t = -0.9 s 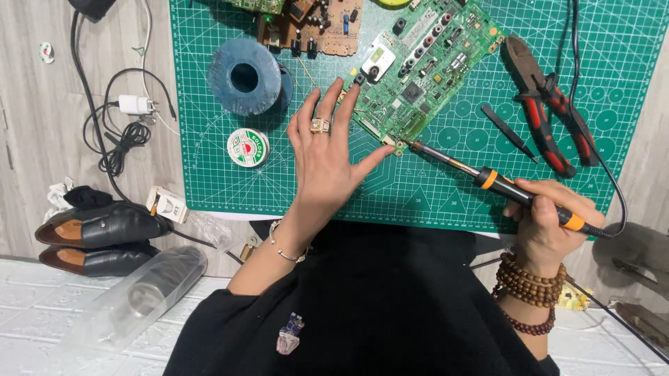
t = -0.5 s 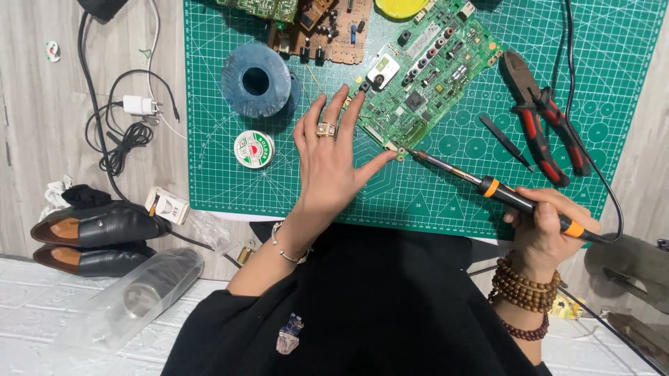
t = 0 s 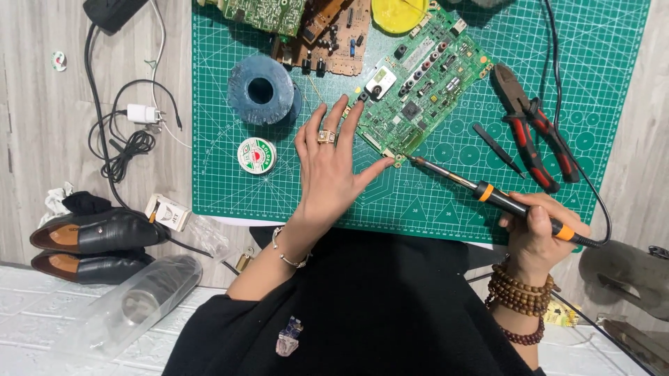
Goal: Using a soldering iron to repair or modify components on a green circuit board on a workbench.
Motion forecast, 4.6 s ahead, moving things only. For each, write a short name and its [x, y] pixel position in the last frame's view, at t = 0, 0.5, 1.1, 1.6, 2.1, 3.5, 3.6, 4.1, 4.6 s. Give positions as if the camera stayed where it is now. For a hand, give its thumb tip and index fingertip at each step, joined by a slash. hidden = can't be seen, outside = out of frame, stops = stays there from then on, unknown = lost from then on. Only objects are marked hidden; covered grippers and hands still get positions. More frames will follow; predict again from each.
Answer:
left hand: [392, 160]/[358, 103] [391, 161]/[357, 104] [390, 163]/[356, 105] [391, 165]/[356, 106] [389, 170]/[375, 115] [389, 163]/[379, 129] stops

